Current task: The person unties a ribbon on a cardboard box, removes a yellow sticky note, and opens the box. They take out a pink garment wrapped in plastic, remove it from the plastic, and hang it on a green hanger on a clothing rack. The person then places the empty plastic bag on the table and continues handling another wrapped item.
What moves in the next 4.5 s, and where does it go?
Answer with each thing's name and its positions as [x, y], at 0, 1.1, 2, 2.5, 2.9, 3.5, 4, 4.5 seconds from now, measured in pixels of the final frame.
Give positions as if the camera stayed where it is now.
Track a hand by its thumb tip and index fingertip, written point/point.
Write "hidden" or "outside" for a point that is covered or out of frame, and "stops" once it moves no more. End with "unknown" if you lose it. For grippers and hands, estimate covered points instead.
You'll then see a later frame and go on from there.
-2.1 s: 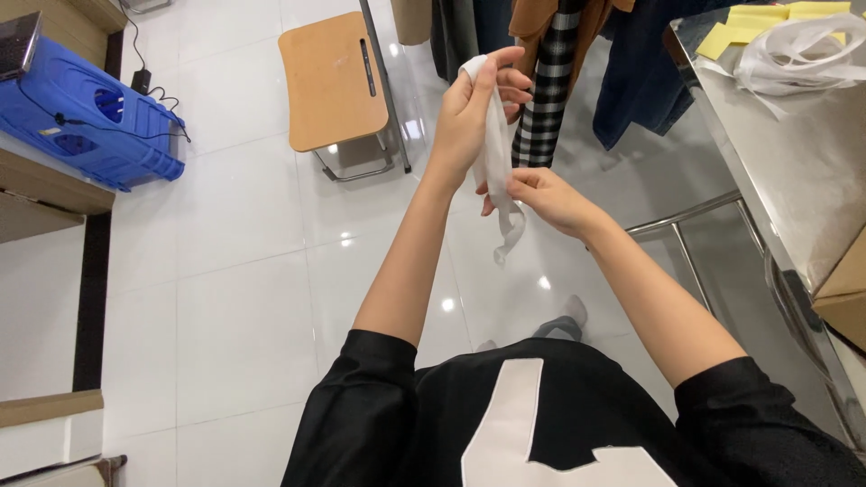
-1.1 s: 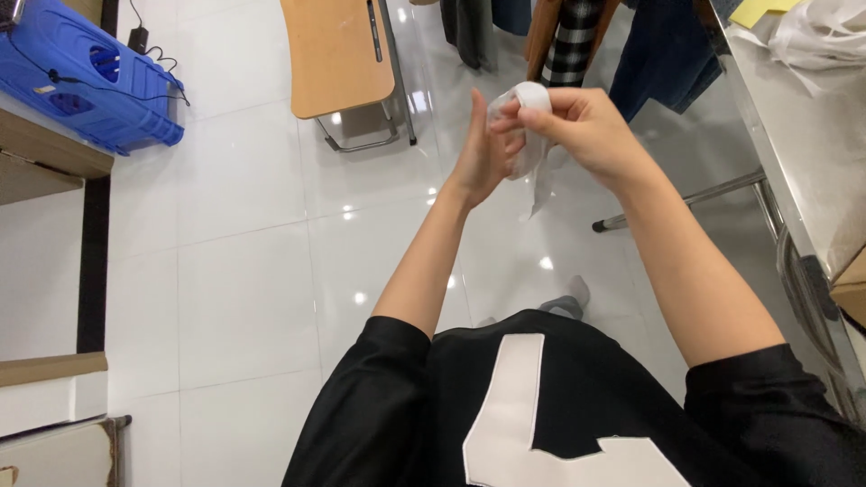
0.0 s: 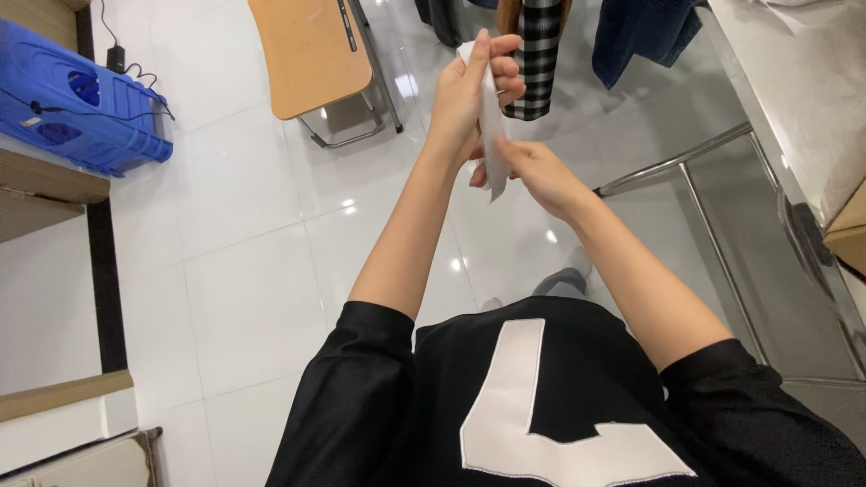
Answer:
white ribbon: [489, 115] [760, 19] outside outside stops
flat cardboard box: [850, 233] [850, 233] [850, 233] [850, 233] outside outside outside outside
left hand: [484, 30]/[516, 43] [761, 6]/outside outside outside outside outside/[858, 171] outside/[795, 164] outside
right hand: [495, 131]/[470, 166] [808, 27]/[804, 21] outside outside outside outside outside outside

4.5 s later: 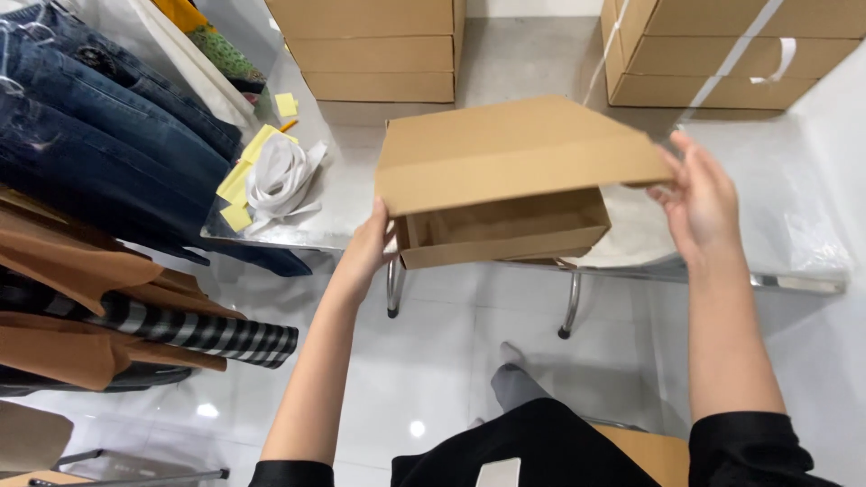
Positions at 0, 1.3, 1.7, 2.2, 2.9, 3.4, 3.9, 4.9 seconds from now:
clear plastic bag: hidden [472, 144] [476, 140] [477, 131] [493, 160] [494, 200] [504, 241] [484, 309]
pink long-sleeved top: hidden [479, 132] [485, 122] [483, 103] [498, 121] [492, 161] [488, 208] [485, 267]
left hand: [378, 198]/[400, 195] [439, 196]/[411, 184] [420, 176]/[404, 161] [397, 135]/[398, 135] [403, 160]/[402, 152] [396, 196]/[389, 189] [403, 230]/[384, 226] [563, 403]/[560, 387]
right hand: [690, 151]/[675, 139] [550, 114]/[548, 82] [538, 138]/[536, 120] [546, 115]/[537, 104] [557, 115]/[554, 107] [587, 175]/[585, 165] [622, 239]/[615, 228] [584, 394]/[577, 410]

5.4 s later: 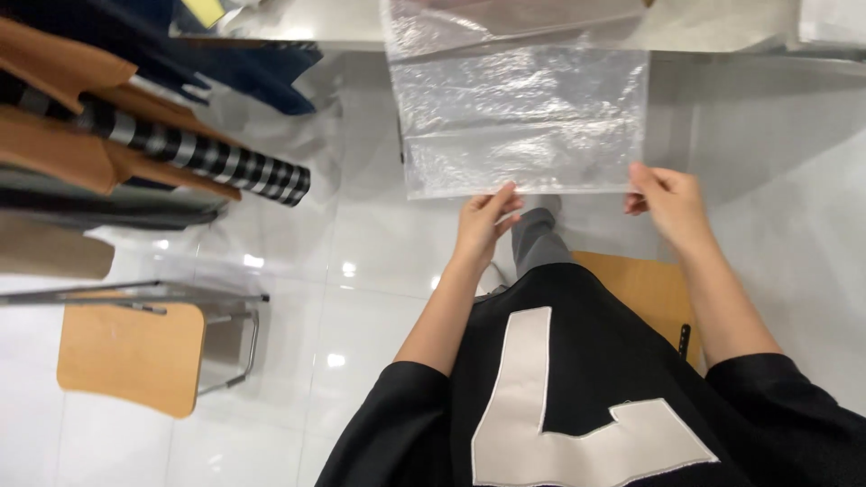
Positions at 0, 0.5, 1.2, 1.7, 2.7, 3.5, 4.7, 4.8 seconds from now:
clear plastic bag: [521, 101] [527, 105] [500, 104] [499, 102] [511, 84] [543, 65] [541, 61] [552, 55]
left hand: [513, 184]/[513, 192] [431, 200]/[405, 202] [439, 196]/[434, 191] [433, 190]/[428, 183] [421, 192]/[418, 189] [540, 62]/[529, 55] outside outside
right hand: [633, 164]/[626, 180] [653, 155]/[650, 177] [505, 210]/[505, 209] [507, 214]/[506, 184] [569, 155]/[575, 114] [562, 130]/[560, 97] outside outside

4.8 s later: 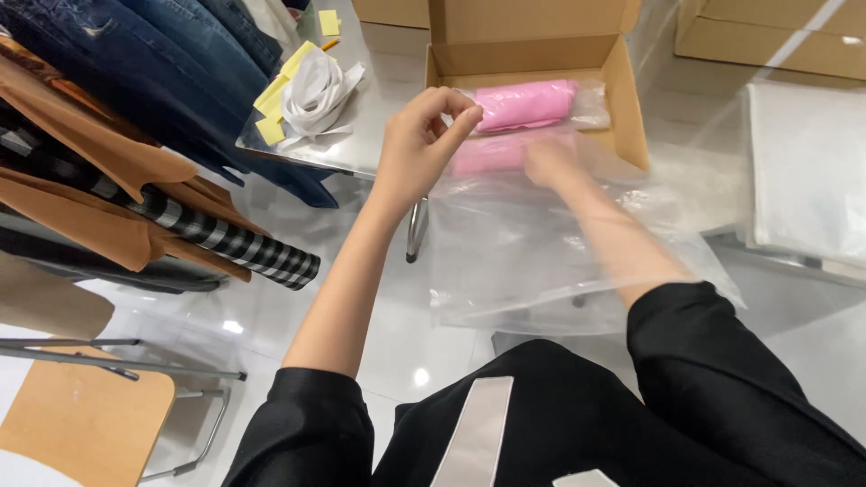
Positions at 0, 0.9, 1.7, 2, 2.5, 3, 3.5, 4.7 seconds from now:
clear plastic bag: [562, 230] [623, 180] [597, 129] [537, 82] [500, 80] [416, 117] stops
pink long-sleeved top: [507, 152] [525, 31] outside outside [686, 19] [631, 23] [363, 287] outside
left hand: [476, 110]/[471, 127] [502, 61]/[493, 39] [447, 51]/[444, 57] [385, 68]/[384, 72] [369, 93]/[367, 93] [440, 99]/[422, 78] [367, 271]/[372, 275] [328, 416]/[322, 420]
right hand: [533, 160]/[532, 164] [517, 75]/[527, 35] [561, 71]/[552, 49] [590, 52]/[603, 26] [674, 106]/[712, 78] [635, 102]/[634, 77] [441, 256]/[421, 269] [346, 380]/[336, 350]

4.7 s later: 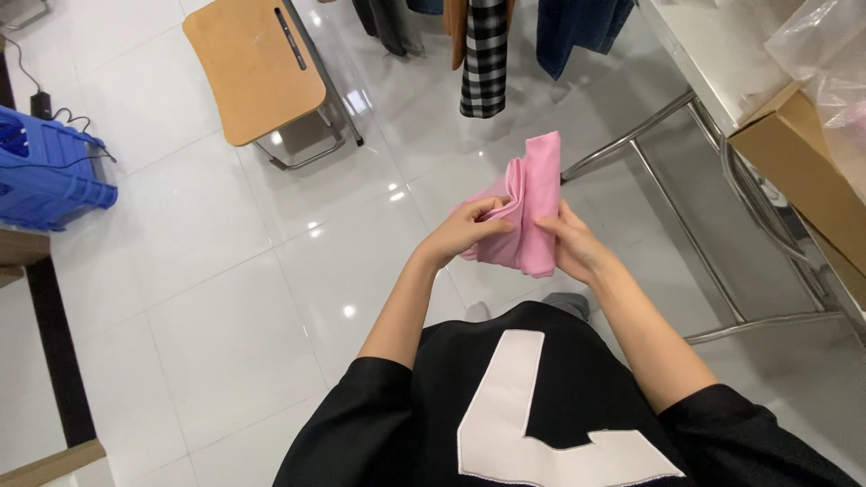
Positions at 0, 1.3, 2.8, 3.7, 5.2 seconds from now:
pink long-sleeved top: [525, 210] [514, 206] outside outside outside
left hand: [509, 229]/[499, 227] [531, 194]/[529, 178] outside outside outside
right hand: [533, 217]/[535, 189] [519, 188]/[517, 174] outside outside outside

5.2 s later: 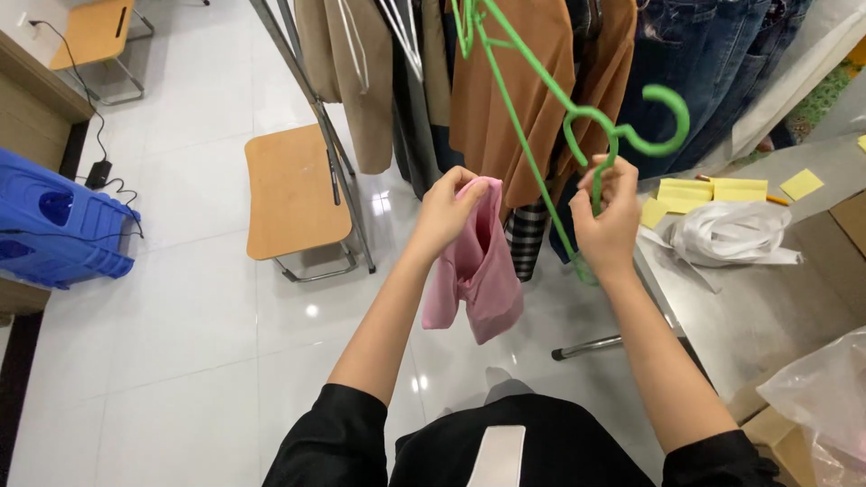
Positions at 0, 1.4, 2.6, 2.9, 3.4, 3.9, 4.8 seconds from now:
pink long-sleeved top: [474, 264] [374, 328] [379, 325] [377, 324] [380, 334] [390, 325] [381, 332]
green plastic hanger: [555, 122] [428, 252] [442, 250] [440, 249] [443, 260] [446, 250] [431, 271]
left hand: [489, 184]/[483, 186] [370, 267]/[365, 274] [363, 260]/[364, 266] [358, 262]/[359, 267] [366, 269]/[367, 274] [373, 277]/[375, 276] [352, 265]/[354, 262]
right hand: [588, 189]/[599, 162] [497, 214]/[491, 226] [507, 227]/[504, 244] [503, 231]/[501, 250] [499, 236]/[501, 255] [493, 234]/[501, 252] [472, 226]/[486, 247]

